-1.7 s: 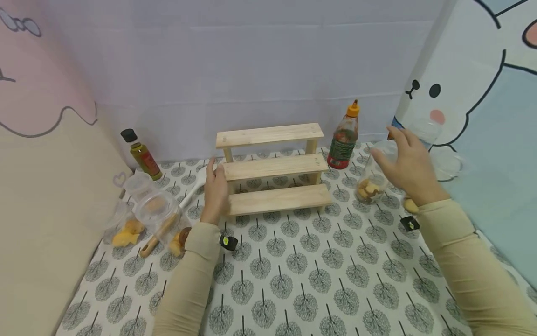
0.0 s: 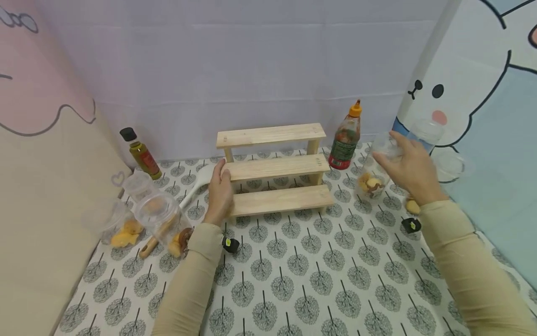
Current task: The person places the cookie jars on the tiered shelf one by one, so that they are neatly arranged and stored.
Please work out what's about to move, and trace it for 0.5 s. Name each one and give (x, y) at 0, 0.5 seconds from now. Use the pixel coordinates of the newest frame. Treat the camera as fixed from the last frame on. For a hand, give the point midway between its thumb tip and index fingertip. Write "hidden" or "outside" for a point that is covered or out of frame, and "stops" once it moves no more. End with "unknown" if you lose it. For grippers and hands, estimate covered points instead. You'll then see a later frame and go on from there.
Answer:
tall clear jar with star cookie and small biscuits: (378, 166) (360, 137)
right hand: (382, 141) (364, 108)

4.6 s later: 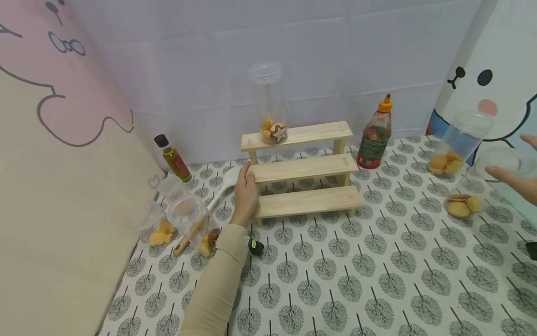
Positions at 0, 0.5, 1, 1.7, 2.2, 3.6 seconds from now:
right hand: (513, 145) (505, 157) (499, 166) (498, 163) (498, 159) unknown

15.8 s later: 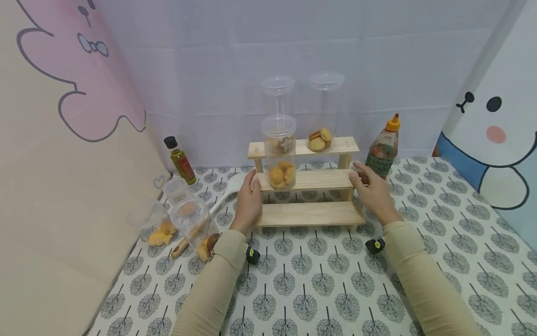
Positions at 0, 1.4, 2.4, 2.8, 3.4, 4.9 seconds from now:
medium clear jar with chocolate star and yellow cookies: (199, 231) (199, 231) (199, 231) (200, 231) (200, 231) (215, 215)
left hand: (254, 172) (257, 164) (198, 207) (196, 211) (199, 213) (217, 199)

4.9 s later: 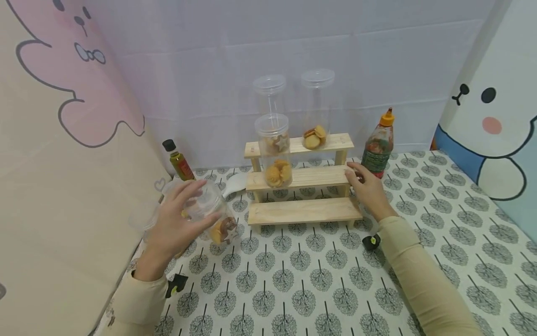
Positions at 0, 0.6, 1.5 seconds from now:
medium clear jar with chocolate star and yellow cookies: (211, 214) (273, 200) hidden
left hand: (213, 198) (277, 185) unknown

